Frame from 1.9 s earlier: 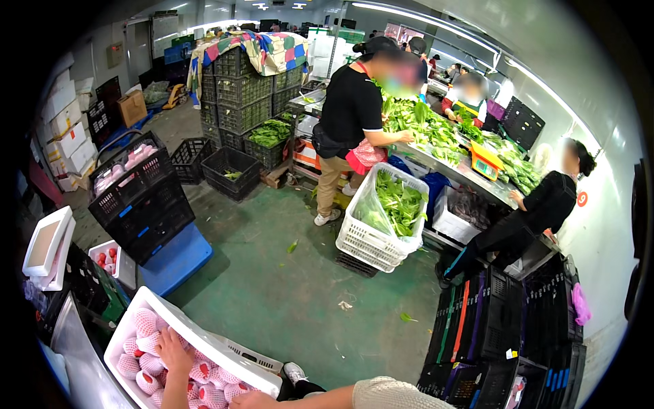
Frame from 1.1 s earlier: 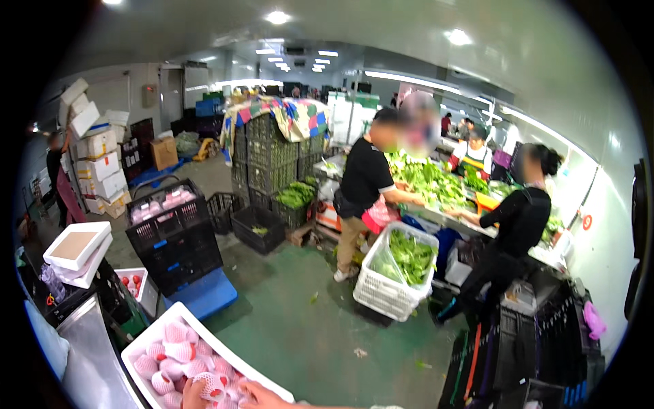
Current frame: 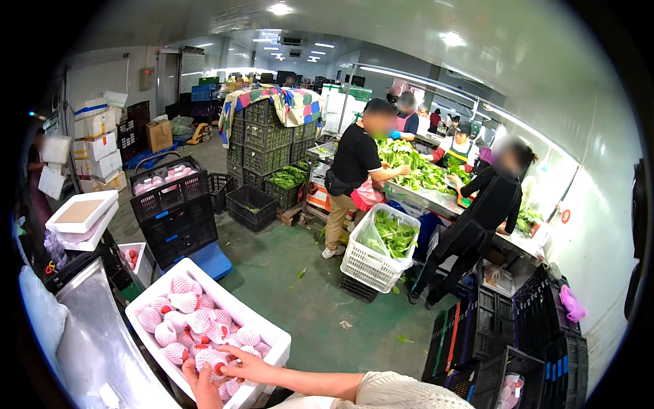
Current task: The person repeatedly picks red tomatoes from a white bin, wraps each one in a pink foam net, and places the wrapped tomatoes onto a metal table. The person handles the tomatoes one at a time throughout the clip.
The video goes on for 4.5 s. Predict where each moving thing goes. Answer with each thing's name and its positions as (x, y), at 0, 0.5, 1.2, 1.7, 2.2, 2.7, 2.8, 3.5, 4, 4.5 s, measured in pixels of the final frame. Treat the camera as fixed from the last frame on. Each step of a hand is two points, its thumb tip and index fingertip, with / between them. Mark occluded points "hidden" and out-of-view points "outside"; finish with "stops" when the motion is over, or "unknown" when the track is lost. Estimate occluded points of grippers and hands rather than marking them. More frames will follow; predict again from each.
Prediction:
red tomato in foam net: (211, 363) (212, 368) (213, 359) (226, 361) (217, 363) (226, 356) (223, 360) (199, 367) (209, 373) (194, 371)
left hand: (204, 366)/(196, 358) (200, 371)/(214, 362) (206, 367)/(198, 348) (204, 361)/(209, 351) (206, 363)/(202, 351) (235, 378)/(200, 352) (234, 376)/(198, 351) (177, 367)/(197, 351) (202, 376)/(207, 366) (182, 378)/(189, 364)
right hand: (222, 368)/(216, 349) (230, 371)/(205, 350) (227, 346)/(220, 344) (230, 339)/(224, 340) (223, 376)/(210, 341) (234, 331)/(218, 347) (227, 338)/(218, 348) (222, 351)/(213, 345) (223, 362)/(217, 356) (219, 384)/(209, 365)

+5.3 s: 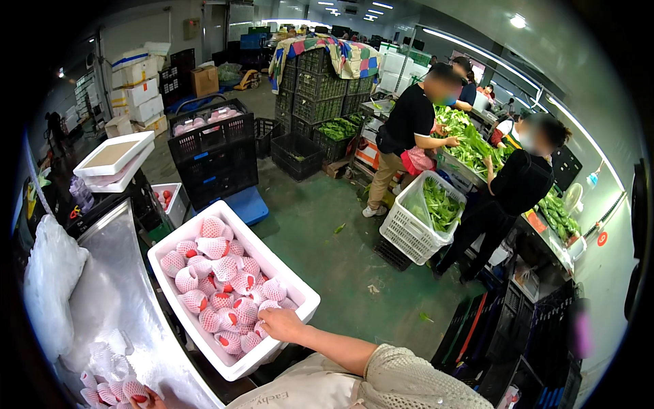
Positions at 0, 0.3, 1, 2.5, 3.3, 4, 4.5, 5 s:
red tomato in foam net: (212, 227) (212, 227) (212, 227) (213, 306) (219, 323) (230, 334) (243, 332) (248, 314)
left hand: (131, 396)/(133, 387) outside (138, 302)/(137, 299) (222, 317)/(200, 293) (217, 330)/(207, 316) (219, 329)/(218, 318) (202, 318)/(222, 312) (227, 321)/(223, 308)
right hand: (264, 324)/(264, 318) (265, 323)/(267, 318) (263, 320)/(266, 315) (233, 313)/(229, 295) (233, 334)/(226, 310) (240, 301)/(232, 301) (247, 306)/(247, 308) (245, 334)/(249, 295)

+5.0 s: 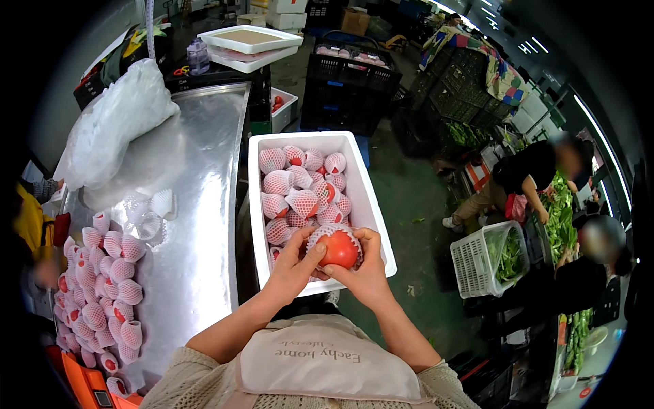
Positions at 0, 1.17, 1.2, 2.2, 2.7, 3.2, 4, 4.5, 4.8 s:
red tomato in foam net: (335, 248) (332, 246) (341, 247) (349, 261) (350, 257) (348, 253) (323, 257) (302, 253) (299, 237)
left hand: (321, 245)/(318, 230) (302, 252)/(295, 231) (302, 253)/(295, 232) (328, 255)/(331, 235) (329, 259)/(326, 240) (329, 258)/(324, 235) (296, 246)/(326, 241) (288, 238)/(318, 237) (305, 243)/(287, 214)
right hand: (328, 266)/(354, 233) (321, 263)/(334, 225) (329, 263)/(343, 226) (360, 282)/(359, 230) (391, 258)/(352, 231) (367, 274)/(361, 223) (355, 250)/(355, 240) (351, 248)/(348, 244) (337, 251)/(336, 238)

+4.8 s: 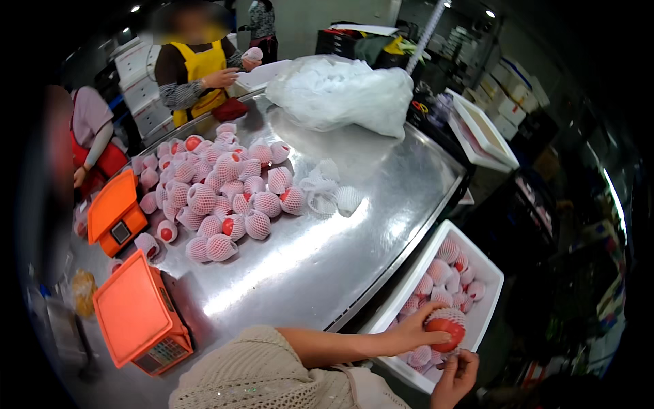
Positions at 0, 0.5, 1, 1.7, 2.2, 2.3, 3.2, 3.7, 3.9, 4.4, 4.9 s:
red tomato in foam net: (445, 329) (226, 194) hidden hidden hidden hidden hidden hidden hidden hidden hidden
red tomato in foam net: (438, 295) (438, 295) (436, 296) (427, 327) (434, 348) (432, 346) (455, 351) (453, 345) (451, 347) (452, 351) (446, 356)
left hand: (444, 336)/(444, 305) (225, 190)/(236, 187) (427, 301)/(438, 284) (430, 333)/(441, 321) (435, 335)/(443, 330) (432, 330)/(437, 326) (438, 350)/(443, 334) (453, 350)/(461, 328) (449, 333)/(465, 337) (447, 370)/(461, 326) (430, 373)/(460, 329)
right hand: (453, 356)/(460, 348) (420, 352)/(425, 346) (421, 359)/(423, 358) (427, 347)/(429, 345) (438, 354)/(447, 341) (441, 357)/(449, 342) (447, 357)/(479, 346) (474, 361)/(479, 354) (485, 364)/(485, 356) (478, 369)/(478, 365) (479, 371)/(477, 366)

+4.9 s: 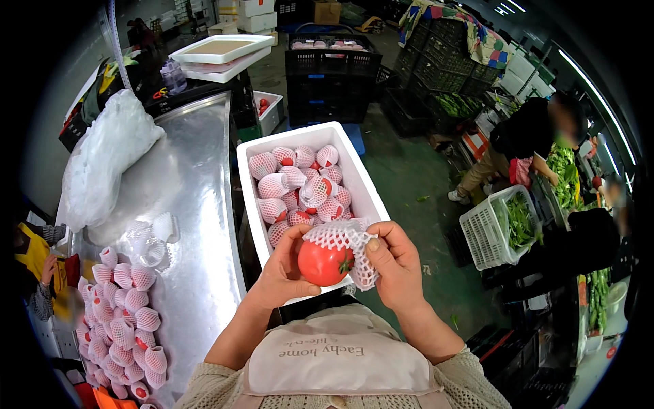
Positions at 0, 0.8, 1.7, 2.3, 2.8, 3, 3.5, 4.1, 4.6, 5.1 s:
red tomato in foam net: (326, 259) (327, 246) (332, 232) (328, 234) (331, 239) (322, 237) (332, 228) (337, 229) (322, 247) (322, 262)
left hand: (322, 293)/(311, 224) (319, 256)/(318, 233) (310, 233)/(309, 215) (332, 246)/(331, 239) (328, 243)/(325, 231) (344, 260)/(346, 251) (326, 261)/(310, 239) (335, 273)/(334, 265) (283, 239)/(299, 229) (296, 241)/(301, 237)
right hand: (368, 241)/(363, 238) (362, 236)/(357, 234) (327, 262)/(347, 219) (328, 263)/(344, 230) (330, 261)/(346, 219) (328, 266)/(343, 218) (355, 239)/(342, 214) (364, 233)/(342, 221) (343, 269)/(333, 221) (326, 295)/(327, 225)

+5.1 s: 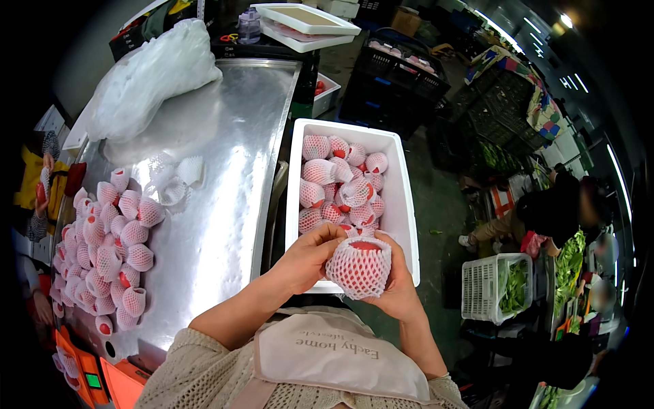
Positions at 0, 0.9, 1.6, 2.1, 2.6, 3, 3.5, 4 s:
red tomato in foam net: (360, 266) (357, 240) (174, 204) hidden hidden hidden hidden hidden
red tomato in foam net: (356, 192) (356, 192) (356, 192) (356, 192) (360, 191) (363, 226) (360, 250) (350, 260)
left hand: (342, 238)/(347, 235) (365, 274)/(334, 216) (166, 207)/(171, 201) (258, 182)/(256, 170) (362, 199)/(363, 182) (356, 205)/(372, 205) (358, 252)/(361, 222) (339, 255)/(357, 243)
right hand: (353, 299)/(376, 233) (371, 262)/(379, 232) (342, 260)/(344, 250) (377, 261)/(381, 259) (373, 263)/(377, 261) (386, 254)/(387, 253) (376, 259)/(379, 247) (397, 258)/(397, 250)

